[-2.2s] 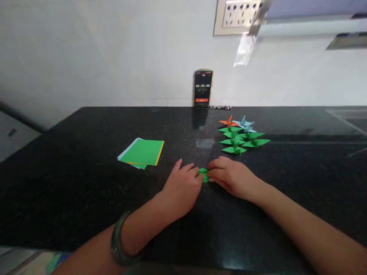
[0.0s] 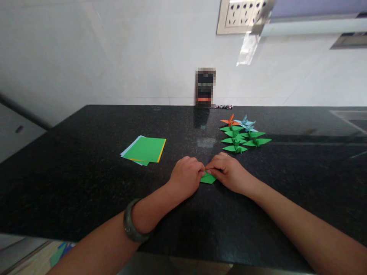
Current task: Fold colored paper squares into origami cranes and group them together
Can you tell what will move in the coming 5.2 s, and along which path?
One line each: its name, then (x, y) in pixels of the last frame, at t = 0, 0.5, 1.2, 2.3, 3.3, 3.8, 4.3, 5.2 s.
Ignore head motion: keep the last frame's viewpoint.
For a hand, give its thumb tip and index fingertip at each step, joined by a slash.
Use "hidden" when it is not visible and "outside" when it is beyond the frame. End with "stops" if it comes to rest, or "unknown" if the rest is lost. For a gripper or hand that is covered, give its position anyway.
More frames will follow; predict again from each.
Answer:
left hand: (203, 172)/(202, 174) (205, 173)/(202, 178) (204, 182)/(204, 179) (204, 179)/(202, 182) (204, 177)/(202, 181) (205, 177)/(202, 182) (203, 178)/(205, 181) (205, 177)/(203, 178)
right hand: (208, 170)/(206, 173) (213, 174)/(211, 179) (212, 174)/(210, 177) (213, 178)/(211, 183) (211, 175)/(210, 179) (212, 176)/(213, 181) (213, 177)/(215, 181) (212, 173)/(212, 173)

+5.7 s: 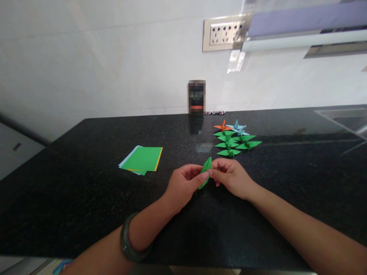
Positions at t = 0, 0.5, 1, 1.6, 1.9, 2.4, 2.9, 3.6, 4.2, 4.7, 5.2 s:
left hand: (208, 175)/(206, 172) (206, 173)/(203, 173) (206, 175)/(202, 175) (205, 176)/(202, 180) (203, 175)/(205, 182) (200, 175)/(203, 181) (203, 176)/(204, 181) (200, 177)/(201, 181) (199, 178)/(204, 177) (202, 181)/(206, 183) (204, 180)/(205, 178)
right hand: (205, 173)/(210, 175) (205, 172)/(209, 170) (206, 172)/(208, 170) (208, 172)/(208, 178) (206, 174)/(202, 180) (206, 174)/(203, 178) (207, 174)/(204, 181) (209, 176)/(207, 180) (215, 176)/(208, 178) (213, 180)/(209, 180) (212, 178)/(209, 178)

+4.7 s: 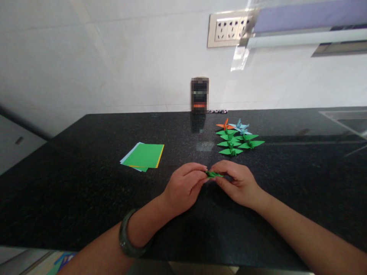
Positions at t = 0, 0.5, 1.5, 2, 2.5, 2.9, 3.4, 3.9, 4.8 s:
green origami paper: (213, 174) (212, 172) (210, 173) (209, 175) (210, 177) (205, 171) (204, 177) (202, 176) (203, 172)
left hand: (204, 178)/(209, 181) (206, 178)/(207, 176) (204, 175)/(205, 176) (210, 177)/(206, 178) (213, 178)/(209, 176) (209, 173)/(207, 177) (205, 169)/(200, 174) (207, 168)/(203, 170) (205, 166)/(202, 174)
right hand: (215, 178)/(212, 178) (214, 176)/(212, 176) (208, 179)/(210, 175) (206, 180)/(211, 177) (208, 174)/(218, 178) (209, 175)/(206, 174) (209, 177)/(205, 182) (206, 179)/(209, 188) (204, 180)/(212, 191)

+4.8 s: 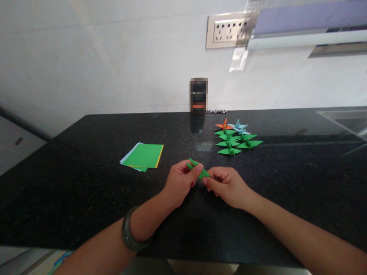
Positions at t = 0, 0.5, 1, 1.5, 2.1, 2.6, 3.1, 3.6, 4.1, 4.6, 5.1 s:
green origami paper: (201, 172) (203, 171) (200, 169) (199, 178) (205, 180) (205, 178) (206, 177) (203, 176) (206, 173) (205, 174) (205, 170)
left hand: (203, 165)/(200, 173) (204, 167)/(203, 173) (201, 164)/(198, 174) (202, 167)/(201, 176) (208, 171)/(209, 180) (208, 169)/(209, 179) (213, 176)/(212, 180) (209, 171)/(209, 177) (208, 171)/(209, 173) (205, 167)/(204, 176) (207, 168)/(206, 177)
right hand: (202, 180)/(210, 190) (206, 178)/(214, 188) (202, 179)/(213, 190) (207, 181)/(199, 175) (207, 176)/(208, 183) (205, 173)/(211, 177) (207, 170)/(210, 178) (205, 169)/(212, 174) (206, 173)/(211, 179) (207, 176)/(213, 184) (207, 176)/(207, 180)

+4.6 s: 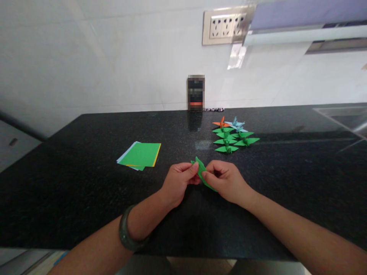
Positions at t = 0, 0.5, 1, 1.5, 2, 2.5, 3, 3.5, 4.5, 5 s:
left hand: (201, 164)/(201, 174) (203, 166)/(203, 175) (200, 164)/(199, 174) (203, 168)/(200, 179) (202, 164)/(202, 179) (203, 168)/(203, 176) (201, 169)/(204, 154) (202, 169)/(202, 179) (200, 169)/(196, 182) (202, 165)/(200, 171)
right hand: (203, 174)/(209, 182) (203, 174)/(204, 177) (209, 178)/(197, 175) (202, 182)/(199, 185) (200, 176)/(208, 183) (200, 178)/(208, 174) (201, 173)/(204, 173) (201, 171)/(209, 174) (198, 175)/(212, 182) (206, 166)/(206, 181)

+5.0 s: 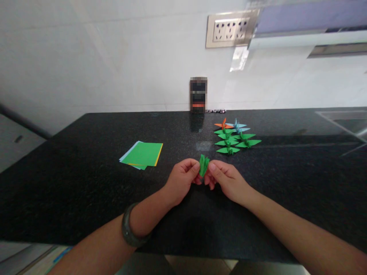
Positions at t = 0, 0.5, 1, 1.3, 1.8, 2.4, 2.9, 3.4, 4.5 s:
left hand: (204, 165)/(202, 171) (203, 165)/(202, 172) (200, 169)/(203, 166) (200, 171)/(200, 170) (201, 172)/(204, 167) (201, 174)/(202, 172) (208, 174)/(204, 175) (208, 171)/(204, 173) (208, 168)/(206, 175)
right hand: (208, 166)/(208, 181) (202, 175)/(204, 176) (207, 170)/(211, 175) (208, 170)/(209, 174) (207, 169)/(211, 175) (209, 173)/(215, 181) (206, 174)/(207, 172) (203, 172)/(207, 174) (207, 170)/(209, 163)

